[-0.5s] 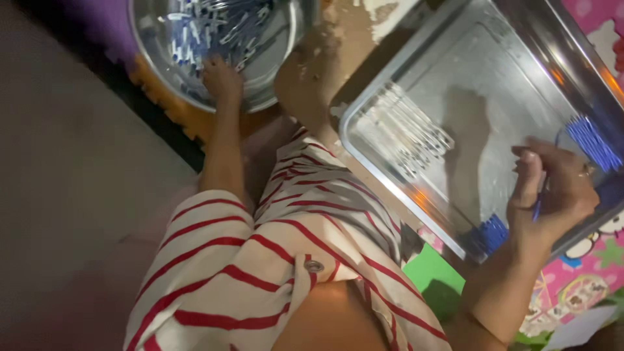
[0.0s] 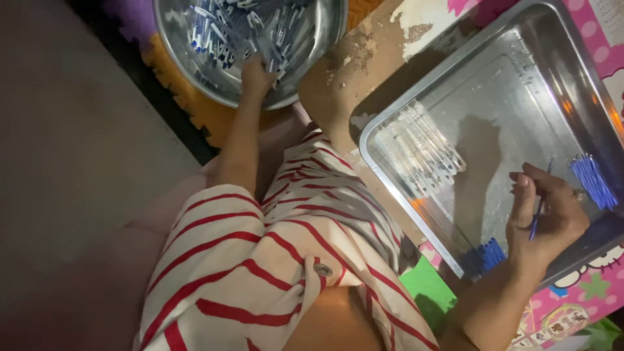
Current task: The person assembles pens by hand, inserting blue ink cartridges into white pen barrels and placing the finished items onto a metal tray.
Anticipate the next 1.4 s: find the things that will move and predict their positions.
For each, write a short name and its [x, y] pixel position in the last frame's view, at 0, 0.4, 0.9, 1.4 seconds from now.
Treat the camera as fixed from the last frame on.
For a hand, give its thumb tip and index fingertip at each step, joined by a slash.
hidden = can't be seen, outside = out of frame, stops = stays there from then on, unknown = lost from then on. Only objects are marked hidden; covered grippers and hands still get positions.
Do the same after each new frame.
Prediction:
blue ink cartridge: [540, 203] [551, 222] [603, 248] [574, 241]
clear pen with white and blue end: [262, 42] [244, 39] [409, 62] [505, 209]
left hand: [276, 73]/[266, 67] [242, 40]/[250, 45] [428, 71]/[430, 68] [486, 175]/[498, 187]
right hand: [530, 175]/[525, 172] [536, 184]/[534, 188] [595, 224]/[582, 194] [545, 226]/[544, 213]

